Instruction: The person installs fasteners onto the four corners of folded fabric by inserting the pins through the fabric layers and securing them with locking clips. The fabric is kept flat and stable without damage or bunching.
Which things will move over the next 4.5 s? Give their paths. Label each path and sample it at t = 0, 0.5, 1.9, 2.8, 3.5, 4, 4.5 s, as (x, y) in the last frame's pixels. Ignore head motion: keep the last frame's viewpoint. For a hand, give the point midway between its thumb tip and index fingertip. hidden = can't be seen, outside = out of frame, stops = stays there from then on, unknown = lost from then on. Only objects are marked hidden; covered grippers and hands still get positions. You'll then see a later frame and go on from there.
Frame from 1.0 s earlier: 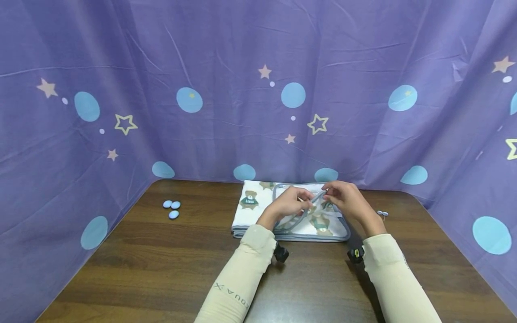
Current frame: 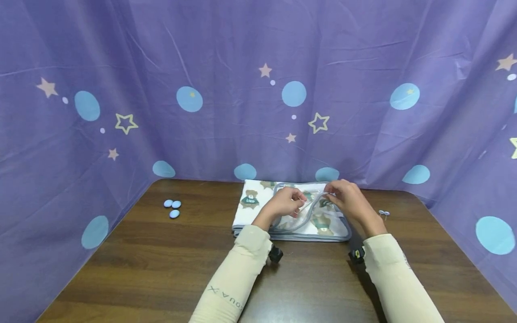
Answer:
round light-blue locking clip: (168, 204) (168, 204) (168, 204) (168, 204) (173, 189) (193, 181) (227, 185)
left hand: (298, 202) (258, 194) (165, 193) (163, 205) (170, 188) (190, 181) (222, 183)

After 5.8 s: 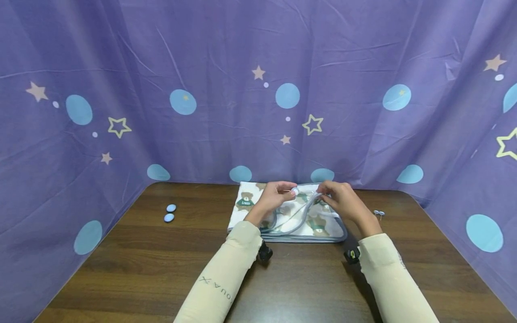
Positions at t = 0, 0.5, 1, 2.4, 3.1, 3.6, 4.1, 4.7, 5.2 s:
round light-blue locking clip: (295, 191) (306, 187) (306, 188) (309, 190) (311, 192) (315, 191) hidden hidden hidden
left hand: (290, 190) (301, 186) (301, 186) (303, 190) (306, 192) (306, 196) (303, 203) (282, 188) (272, 188)
right hand: (313, 196) (312, 197) (312, 198) (313, 197) (314, 196) (314, 194) (313, 195) (320, 194) (330, 195)

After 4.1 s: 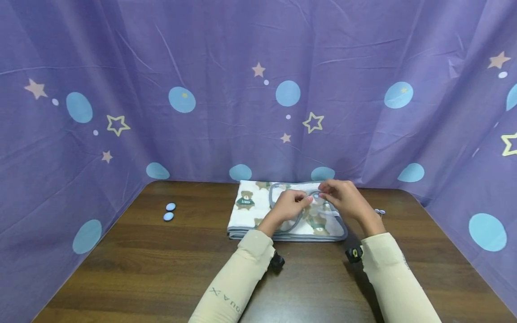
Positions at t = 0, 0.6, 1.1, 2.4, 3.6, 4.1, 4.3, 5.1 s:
white teddy-bear blanket with grey trim: (288, 221) (288, 211) stops
left hand: (304, 202) (282, 187) (272, 187) (287, 199) (309, 236) (309, 228) (308, 223) (307, 215)
right hand: (313, 194) (320, 193) (331, 194) (375, 214) (379, 218) (370, 217) (367, 214) (355, 209)

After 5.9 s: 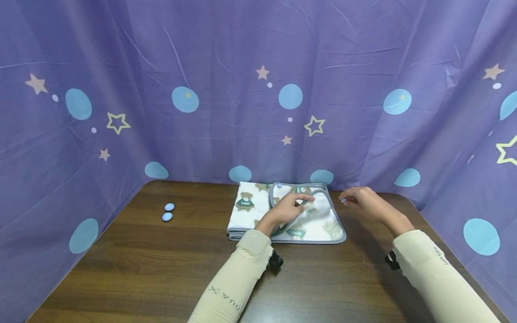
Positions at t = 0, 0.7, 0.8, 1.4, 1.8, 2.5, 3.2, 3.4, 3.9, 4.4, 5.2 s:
small blue-headed pin: (344, 200) (324, 199) (322, 199) (319, 196) (317, 194) hidden hidden hidden hidden hidden hidden
left hand: (305, 203) (303, 199) (303, 199) (303, 200) (303, 200) (302, 200) (299, 206) (294, 201) (261, 193) (211, 190) (169, 203)
right hand: (336, 202) (318, 201) (317, 201) (312, 196) (311, 195) (312, 193) (315, 198) stops

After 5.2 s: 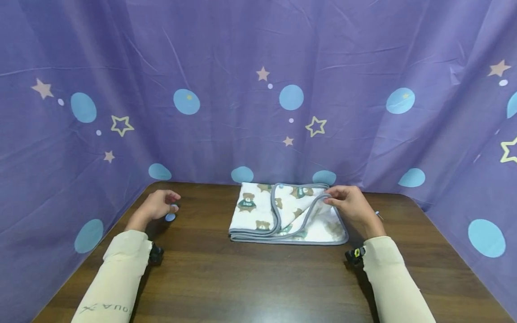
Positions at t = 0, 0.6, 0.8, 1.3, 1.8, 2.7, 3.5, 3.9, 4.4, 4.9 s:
round light-blue locking clip: (174, 207) (173, 207) (175, 207) (177, 206) (179, 199) (207, 184) (254, 184) (276, 185) (304, 187) (312, 189)
left hand: (172, 203) (170, 207) (171, 208) (174, 208) (176, 198) (204, 185) (251, 182) (272, 184) (298, 186) (306, 186)

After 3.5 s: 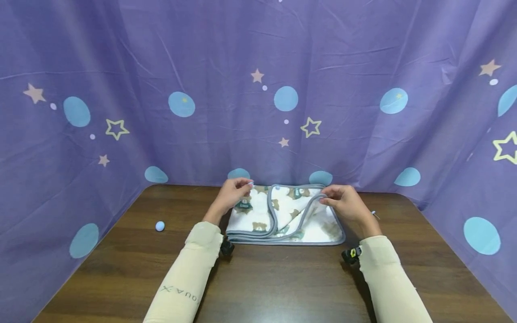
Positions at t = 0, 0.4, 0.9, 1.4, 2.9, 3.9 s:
round light-blue locking clip: (250, 186) (272, 186) (300, 188) (308, 189) stops
left hand: (247, 184) (268, 185) (294, 187) (302, 187) (301, 188) (304, 191)

